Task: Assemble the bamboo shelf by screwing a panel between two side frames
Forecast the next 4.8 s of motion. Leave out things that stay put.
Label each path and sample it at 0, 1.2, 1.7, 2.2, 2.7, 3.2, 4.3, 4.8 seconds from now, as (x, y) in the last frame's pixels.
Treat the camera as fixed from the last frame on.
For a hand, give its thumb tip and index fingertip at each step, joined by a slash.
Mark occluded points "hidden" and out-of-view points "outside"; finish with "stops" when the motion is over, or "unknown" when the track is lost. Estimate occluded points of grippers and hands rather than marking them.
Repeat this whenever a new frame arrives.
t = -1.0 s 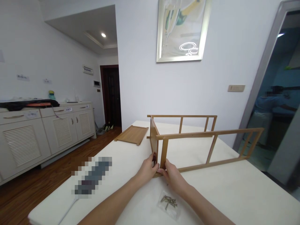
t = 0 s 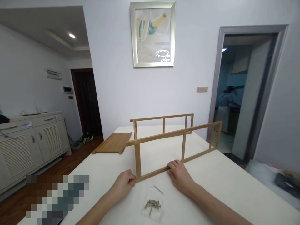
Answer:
bamboo ladder-like side frame: (184, 147) (190, 150) (192, 154) (190, 149) stops
left hand: (132, 182)/(133, 187) (135, 180)/(137, 181) (135, 182)/(136, 182) (134, 180)/(135, 180) (134, 179)/(136, 180) (135, 180)/(136, 179) (135, 181)/(136, 179) (135, 181)/(136, 181)

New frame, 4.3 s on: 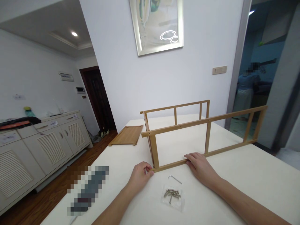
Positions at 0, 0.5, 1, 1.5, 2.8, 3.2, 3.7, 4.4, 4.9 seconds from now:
right hand: (188, 160)/(183, 157) (187, 160)/(184, 160) (187, 161)/(184, 160) (187, 161)/(184, 159) (177, 177)/(176, 178) (180, 171)/(179, 178) (181, 172)/(177, 177) (176, 188)/(173, 189) (175, 187)/(175, 191)

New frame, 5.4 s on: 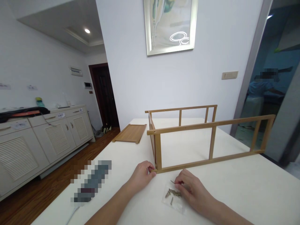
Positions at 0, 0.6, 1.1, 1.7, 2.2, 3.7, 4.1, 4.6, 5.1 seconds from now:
metal screw: (173, 182) (172, 180) (159, 175) (157, 175) stops
right hand: (177, 181)/(177, 187) (177, 181)/(176, 186) (164, 176)/(161, 180) (160, 174)/(159, 178) (159, 173)/(159, 178) (160, 173)/(159, 177) (160, 171)/(158, 177) (161, 171)/(160, 175) (161, 171)/(161, 175)

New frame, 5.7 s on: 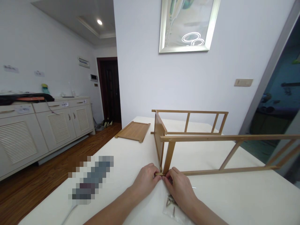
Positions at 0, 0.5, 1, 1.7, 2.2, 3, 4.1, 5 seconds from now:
left hand: (158, 175)/(160, 177) (158, 176)/(160, 178) (159, 175)/(160, 178) (159, 175)/(160, 178) (158, 174)/(160, 176) (158, 173)/(160, 169) (159, 173)/(159, 178) (157, 174)/(160, 160)
right hand: (166, 175)/(167, 179) (166, 174)/(167, 179) (166, 174)/(167, 179) (166, 173)/(167, 178) (167, 174)/(167, 178) (166, 173)/(168, 176) (168, 173)/(168, 174) (166, 173)/(166, 172)

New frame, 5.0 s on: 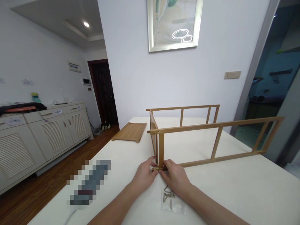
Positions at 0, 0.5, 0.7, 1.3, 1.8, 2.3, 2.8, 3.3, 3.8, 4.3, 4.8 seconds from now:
metal screw: hidden hidden hidden hidden hidden hidden hidden hidden (171, 188) (175, 183) (167, 130)
left hand: (155, 171)/(157, 157) (157, 156)/(158, 152) (157, 157)/(157, 159) stops
right hand: (162, 169)/(163, 168) (163, 170)/(163, 167) (163, 169)/(163, 168) (164, 172)/(164, 169) (164, 172)/(164, 170) (170, 166)/(167, 161) (186, 179)/(181, 178) (178, 187)/(169, 191) (176, 186)/(173, 194) (180, 185)/(176, 189) (176, 133)/(171, 132)

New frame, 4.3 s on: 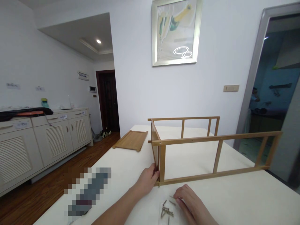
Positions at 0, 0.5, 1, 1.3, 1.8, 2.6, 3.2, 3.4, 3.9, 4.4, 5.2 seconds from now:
bamboo shelf panel: (155, 146) (155, 148) (158, 150) (158, 152) (159, 153) (158, 153) (158, 155) (158, 154) (157, 155) stops
metal screw: (174, 198) (168, 141) (164, 141) (165, 141) (166, 142) (164, 145) (162, 144) (162, 144) (161, 144) stops
left hand: (158, 171)/(157, 173) (158, 171)/(157, 173) (147, 141)/(152, 133) (156, 135)/(167, 138) stops
right hand: (180, 199)/(175, 205) (175, 145)/(171, 144) (170, 142)/(166, 141) (170, 142)/(167, 142) (169, 141)/(166, 143) (168, 145)/(165, 148) (166, 145)/(164, 146) (166, 145)/(163, 147) (164, 145)/(162, 146) (163, 144)/(162, 146) (163, 144)/(160, 144)

